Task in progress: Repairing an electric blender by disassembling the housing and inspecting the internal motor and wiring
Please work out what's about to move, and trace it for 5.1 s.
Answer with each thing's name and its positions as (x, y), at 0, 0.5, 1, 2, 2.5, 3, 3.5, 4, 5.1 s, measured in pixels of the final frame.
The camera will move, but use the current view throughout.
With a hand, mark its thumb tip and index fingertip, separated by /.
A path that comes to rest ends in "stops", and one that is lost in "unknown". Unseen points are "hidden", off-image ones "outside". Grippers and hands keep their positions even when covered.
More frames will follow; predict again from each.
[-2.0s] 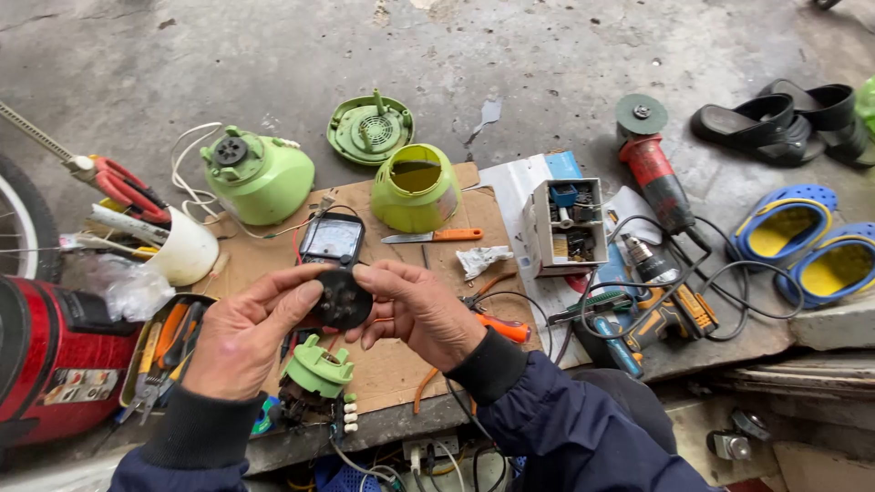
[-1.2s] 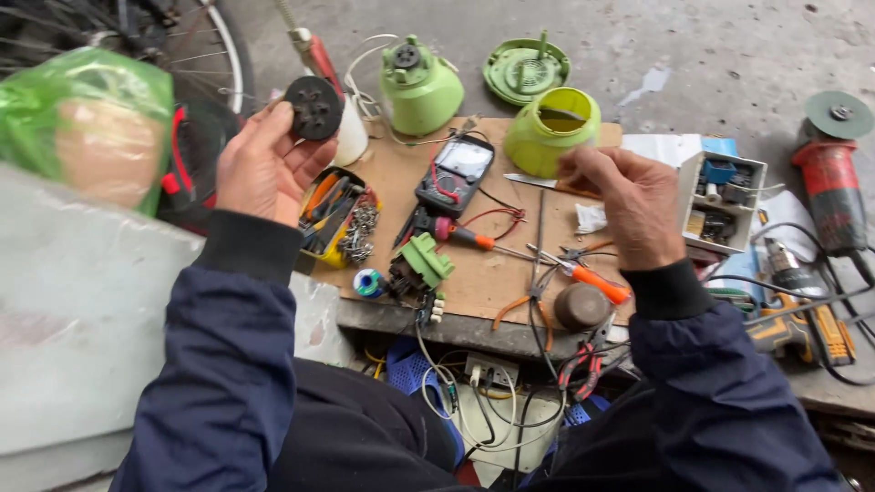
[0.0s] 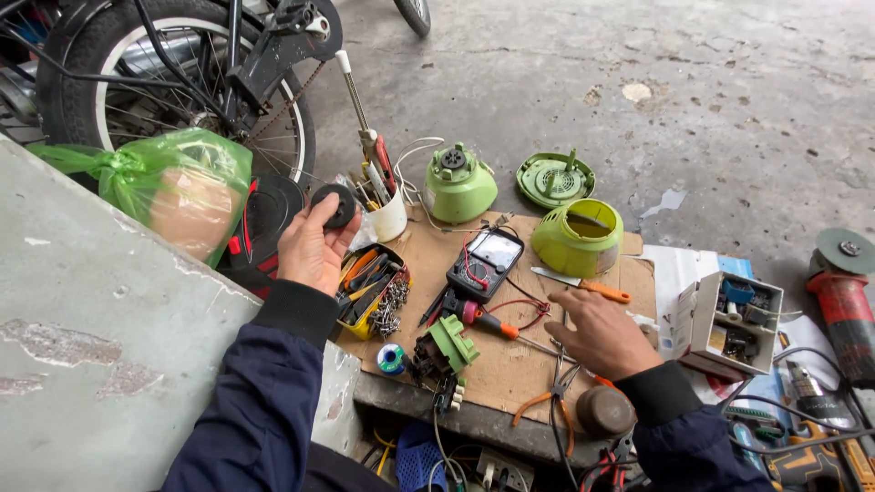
black round blender coupling disc: (334, 206) (336, 209) (353, 218) (474, 320) (474, 303) (443, 318) (354, 312) (375, 336) (385, 330)
left hand: (335, 194)/(323, 195) (331, 199)/(326, 207) (348, 211)/(354, 210) (467, 315)/(475, 312) (474, 294)/(471, 295) (441, 311)/(437, 310) (364, 311)/(355, 302) (384, 334)/(382, 324) (389, 337)/(363, 311)
right hand: (549, 324)/(552, 294) (531, 361)/(531, 339) (551, 387)/(572, 396) (766, 308)/(802, 289) (542, 257)/(537, 236) (389, 271)/(367, 262) (389, 279)/(375, 269) (392, 280)/(380, 271) (394, 277)/(379, 263)

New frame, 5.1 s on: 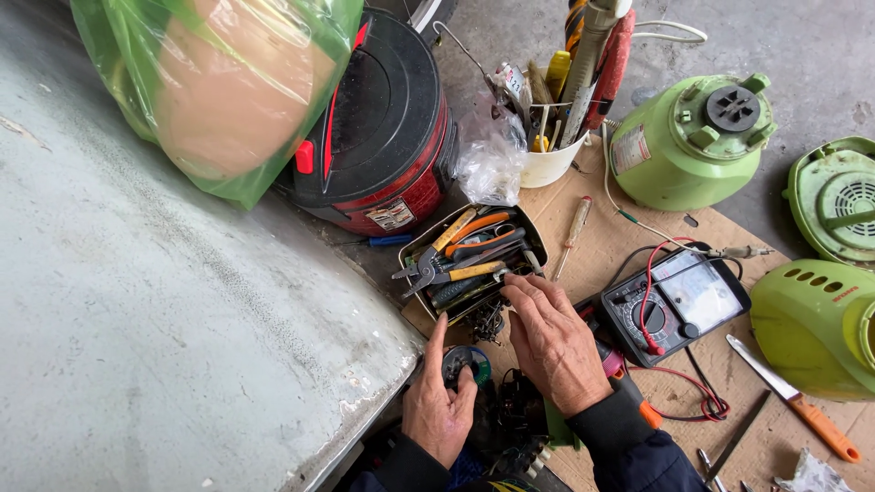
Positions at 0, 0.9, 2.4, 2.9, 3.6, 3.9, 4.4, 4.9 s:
black round blender coupling disc: (461, 366) (456, 362) (458, 397) (468, 379) outside outside outside outside
left hand: (463, 379)/(440, 318) (464, 373)/(457, 327) (471, 388)/(468, 369) (484, 383)/(467, 336) outside outside outside outside
right hand: (514, 317)/(503, 289) (520, 326)/(501, 292) (599, 452)/(592, 411) outside outside outside outside outside

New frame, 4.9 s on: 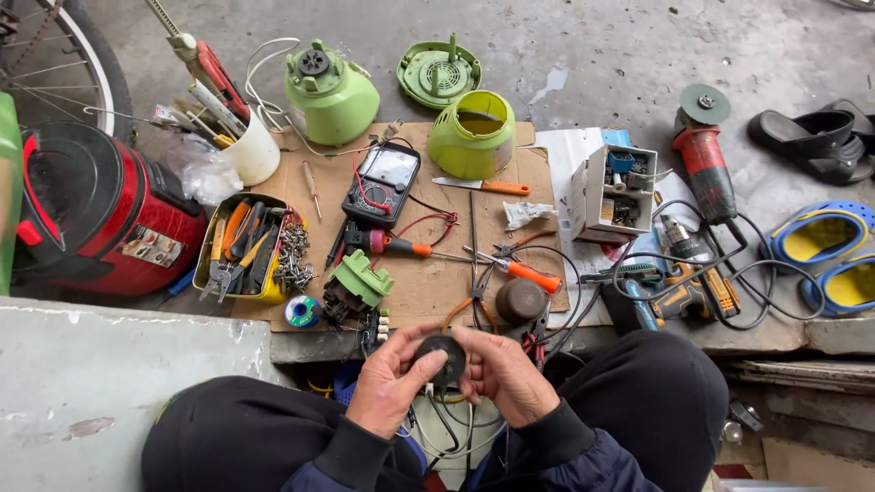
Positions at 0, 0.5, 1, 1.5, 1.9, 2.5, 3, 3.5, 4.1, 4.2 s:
black round blender coupling disc: (440, 361) (425, 286) (467, 284) (514, 323) (517, 323) (516, 317) (513, 316) (520, 316) stops
thin metal hand file: (473, 234) (479, 222) (526, 204) (560, 306) (553, 309) (555, 324) (538, 324) (534, 295) (534, 309) (535, 298)
left hand: (439, 365)/(439, 327) (417, 287)/(412, 274) (470, 284)/(463, 273) (519, 323)/(505, 312) (519, 321)/(505, 312) (516, 324)/(509, 309) stops
right hand: (463, 333)/(459, 357) (482, 235)/(498, 236) (540, 229)/(552, 226) (570, 337)/(566, 327) (566, 337)/(561, 317) (567, 360)/(565, 336) (553, 362)/(550, 336) (545, 319)/(541, 301) (547, 334)/(540, 313) (547, 321)/(542, 303)

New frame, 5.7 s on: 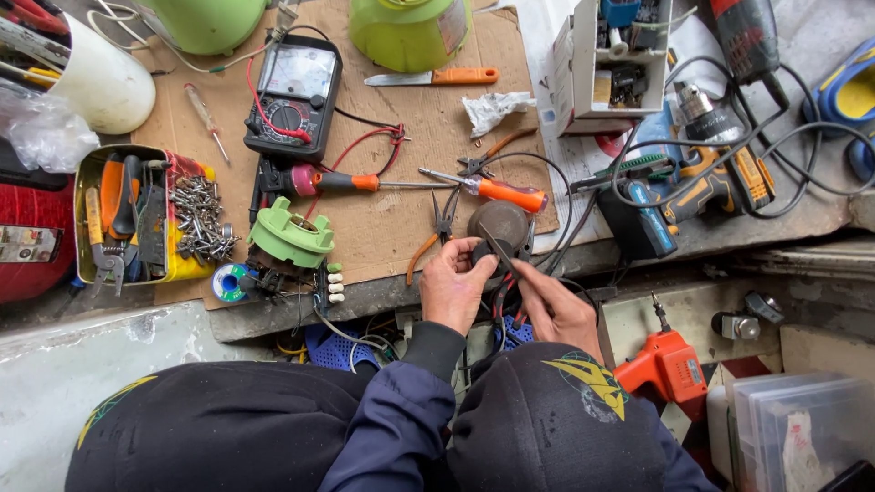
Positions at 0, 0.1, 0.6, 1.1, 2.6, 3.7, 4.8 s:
thin metal hand file: (503, 257) (498, 233) (510, 255) (507, 255) (498, 235) stops
right hand: (524, 286)/(515, 261) (520, 261)/(509, 237) (526, 279)/(515, 253) (527, 282)/(517, 258) (520, 261)/(510, 238) stops

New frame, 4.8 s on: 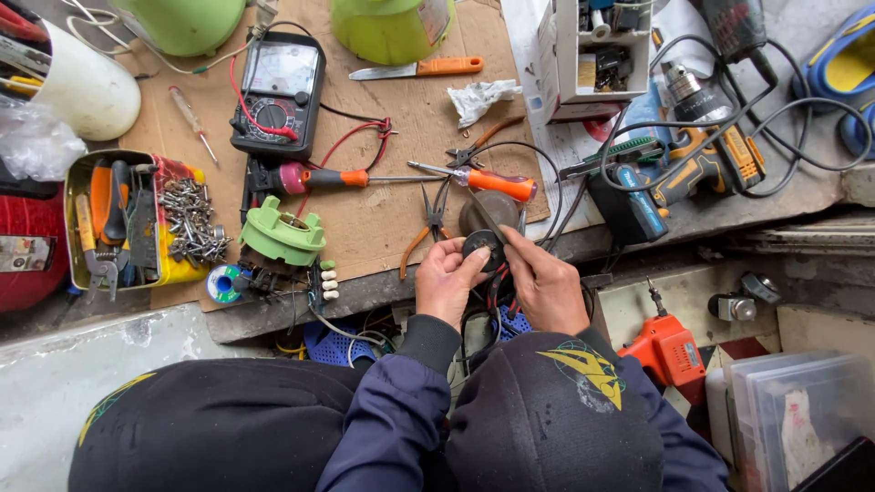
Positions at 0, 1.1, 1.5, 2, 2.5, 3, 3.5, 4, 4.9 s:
thin metal hand file: (491, 224) (515, 250) (518, 240) (508, 250) (499, 243) (492, 227) (480, 233) (506, 241) (530, 264)
right hand: (510, 252)/(503, 225) (526, 265)/(519, 243) (532, 265)/(525, 244) (532, 284)/(522, 260) (520, 273)/(510, 248) (511, 257)/(504, 233) (502, 258)/(492, 236) (532, 269)/(521, 246) (548, 292)/(539, 273)

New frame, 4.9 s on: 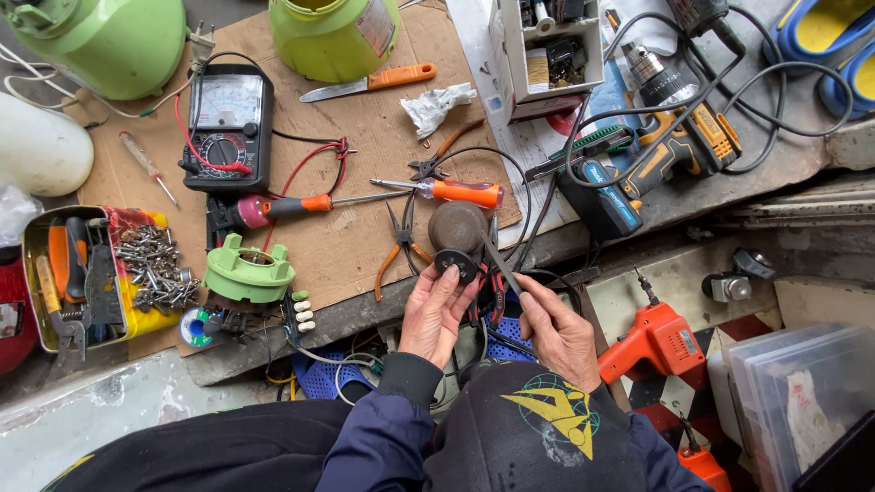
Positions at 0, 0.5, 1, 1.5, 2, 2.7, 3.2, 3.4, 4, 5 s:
thin metal hand file: (505, 271) (505, 271) (485, 258) (474, 251) (451, 239) (441, 236) (468, 236) (466, 236) (438, 245) (442, 235)
right hand: (525, 299)/(515, 279) (523, 298)/(515, 277) (502, 290)/(494, 266) (489, 280)/(477, 250) (476, 271)/(462, 245) (462, 265)/(448, 237) (492, 267)/(483, 239) (483, 267)/(472, 241) (472, 273)/(454, 248) (476, 263)/(457, 243)

